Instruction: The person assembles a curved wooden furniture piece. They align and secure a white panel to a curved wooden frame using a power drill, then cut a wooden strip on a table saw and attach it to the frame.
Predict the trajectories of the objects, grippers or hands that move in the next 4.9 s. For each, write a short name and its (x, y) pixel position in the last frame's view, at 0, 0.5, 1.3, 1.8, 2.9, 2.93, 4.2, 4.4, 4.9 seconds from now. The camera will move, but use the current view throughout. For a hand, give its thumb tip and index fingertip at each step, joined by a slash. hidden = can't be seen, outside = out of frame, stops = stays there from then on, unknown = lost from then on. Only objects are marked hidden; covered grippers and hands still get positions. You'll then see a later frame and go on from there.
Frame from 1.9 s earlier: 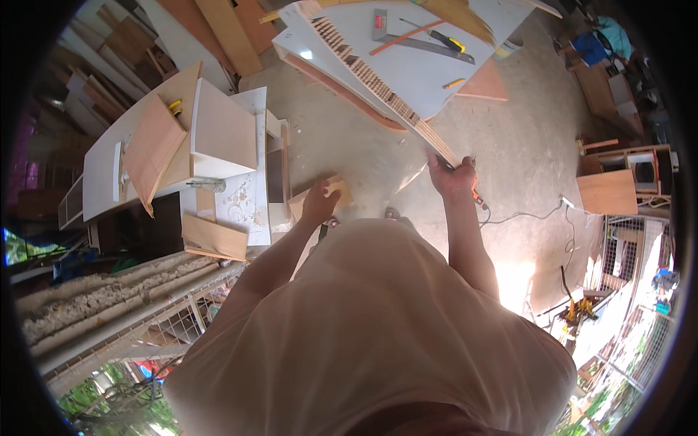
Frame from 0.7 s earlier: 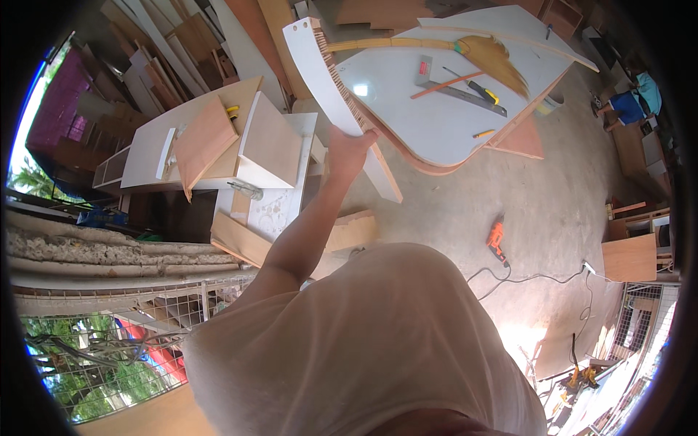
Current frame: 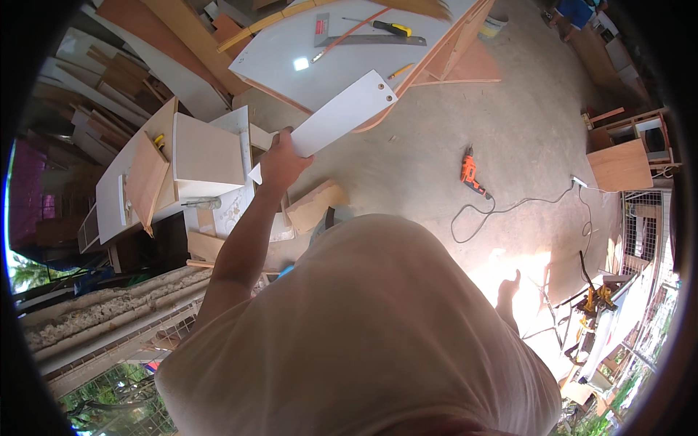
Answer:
white kerf-cut plywood panel: (322, 129) (327, 147) (301, 133) (296, 109) (303, 111) (303, 110) (315, 110) stops
left hand: (311, 155)/(290, 130) (311, 163)/(306, 135) (309, 139)/(315, 128) (316, 129)/(325, 119) (284, 86)/(295, 90) (283, 86)/(294, 89) (267, 80)/(277, 89) stops
right hand: (509, 277)/(512, 270) (483, 307)/(480, 315) (375, 173)/(385, 171) (339, 156)/(353, 142) (357, 154)/(365, 146) (356, 152)/(364, 144) (411, 104)/(403, 109) stops

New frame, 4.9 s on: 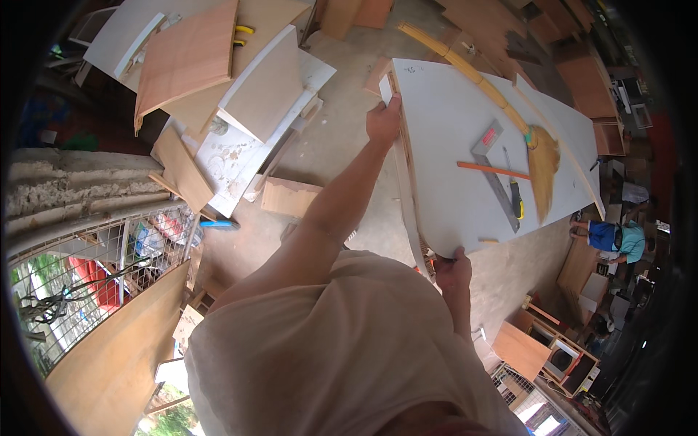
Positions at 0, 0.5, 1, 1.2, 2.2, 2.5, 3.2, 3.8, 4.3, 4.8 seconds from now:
white kerf-cut plywood panel: (402, 174) (405, 170) (404, 171) (404, 173) (401, 182) (405, 171) (415, 184) (418, 177) stops
left hand: (397, 98)/(396, 113) (395, 91)/(395, 108) (393, 91)/(382, 83) (395, 91)/(383, 84) (392, 132)/(388, 131) (402, 123)/(387, 111) (419, 138)/(398, 121) (422, 148)/(416, 135) (419, 148)/(398, 130) (421, 150)/(398, 131)
right hand: (460, 248)/(449, 241) (461, 249)/(450, 242) (467, 249)/(455, 238) (466, 248)/(454, 238) (509, 187)/(522, 177) (498, 146)/(503, 139) (291, 55)/(295, 41) (319, 126)/(334, 122) (345, 112)/(353, 113) (359, 109)/(366, 109)

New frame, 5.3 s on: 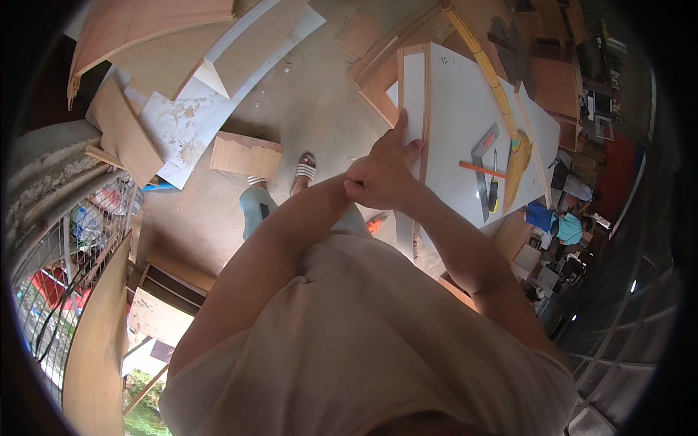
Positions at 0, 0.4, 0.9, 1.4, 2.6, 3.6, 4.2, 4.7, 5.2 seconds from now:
white kerf-cut plywood panel: (412, 136) (402, 160) (398, 146) (398, 136) (391, 211) (394, 211) (389, 202) (391, 205) (395, 218)
left hand: (418, 143)/(397, 110) (399, 194)/(388, 143) (393, 146)/(382, 103) (394, 140)/(390, 111) (392, 218)/(392, 166) (389, 214)/(401, 190) (377, 200)/(379, 172) (383, 206)/(392, 184) (399, 220)/(401, 183)
right hand: (355, 182)/(368, 185) (370, 269)/(375, 275) (354, 209)/(353, 211) (357, 189)/(360, 192) (392, 227)/(402, 222) (396, 219)/(410, 211) (402, 214)/(409, 210) (397, 216)/(408, 210) (401, 221)/(423, 211)

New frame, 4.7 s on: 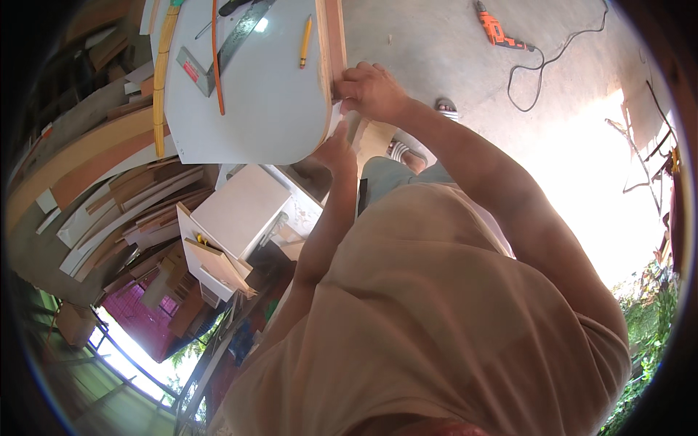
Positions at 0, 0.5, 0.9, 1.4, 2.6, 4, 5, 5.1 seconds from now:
white kerf-cut plywood panel: (333, 122) (341, 126) (331, 128) (317, 134) (303, 124) (302, 126) (309, 117) (309, 116)
left hand: (344, 120)/(314, 115) (352, 111)/(298, 122) (344, 115)/(285, 129) (343, 111)/(286, 133) (321, 119)/(325, 118) (271, 128)/(279, 104) (304, 124)/(306, 99) (306, 123)/(307, 98)
right hand: (350, 110)/(340, 97) (346, 116)/(330, 85) (345, 105)/(331, 71) (352, 97)/(329, 77) (350, 84)/(335, 70) (371, 82)/(351, 69) (369, 77)/(353, 63) (369, 76)/(352, 62)

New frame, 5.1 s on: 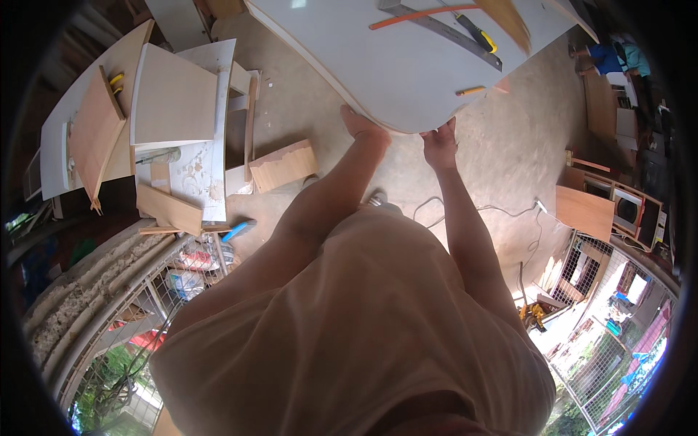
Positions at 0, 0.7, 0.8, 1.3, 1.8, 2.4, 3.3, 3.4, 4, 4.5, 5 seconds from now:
white kerf-cut plywood panel: (347, 100) (359, 120) (366, 124) (375, 130) (385, 129) (399, 129) (392, 122) (394, 121) (392, 133) (371, 125) (369, 124)
left hand: (343, 101)/(358, 89) (351, 105)/(367, 85) (352, 103)/(369, 84) (357, 95)/(376, 83) (347, 94)/(366, 80) (364, 106)/(376, 94) (365, 107)/(378, 90) (367, 107)/(380, 90) (364, 113)/(378, 104) (368, 104)/(378, 106) (375, 105)/(385, 107)
right hand: (419, 126)/(423, 110) (390, 135)/(425, 107) (392, 133)/(425, 108) (410, 127)/(419, 110) (404, 123)/(406, 106) (407, 128)/(406, 108) (408, 124)/(410, 105) (411, 122)/(418, 107) (402, 137)/(402, 135) (390, 133)/(390, 133) (402, 144)/(399, 143)

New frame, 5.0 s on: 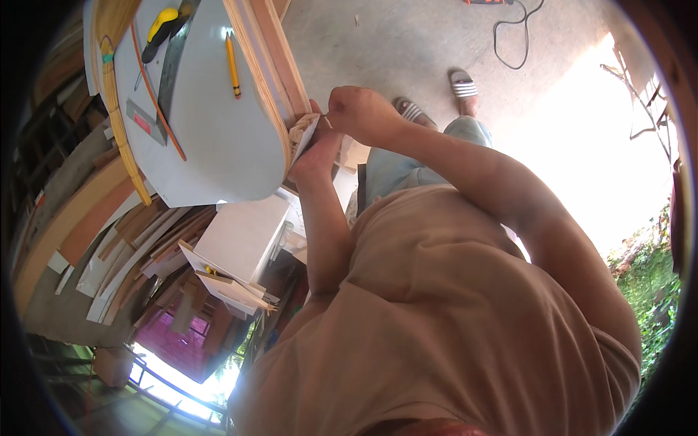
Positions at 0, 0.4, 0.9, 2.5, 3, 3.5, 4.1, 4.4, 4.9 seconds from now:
white kerf-cut plywood panel: (303, 140) (301, 142) (297, 143) (301, 146) (271, 246) (286, 209) (324, 125) (318, 110) (252, 154)
orange corded power drill: (485, 2) (485, 2) (485, 2) (485, 2) (485, 2) (494, 5) (511, 11) (528, 82) (602, 271)
left hand: (283, 129)/(294, 106) (283, 131)/(288, 113) (282, 136)/(290, 115) (275, 140)/(282, 119) (260, 191)/(273, 179) (263, 193)/(270, 177) (284, 166)/(288, 140) (289, 158)/(296, 125) (281, 144)/(279, 112)
right hand: (336, 120)/(338, 117) (336, 128)/(341, 125) (316, 128)/(323, 122) (322, 136)/(324, 117) (473, 19)/outside unknown

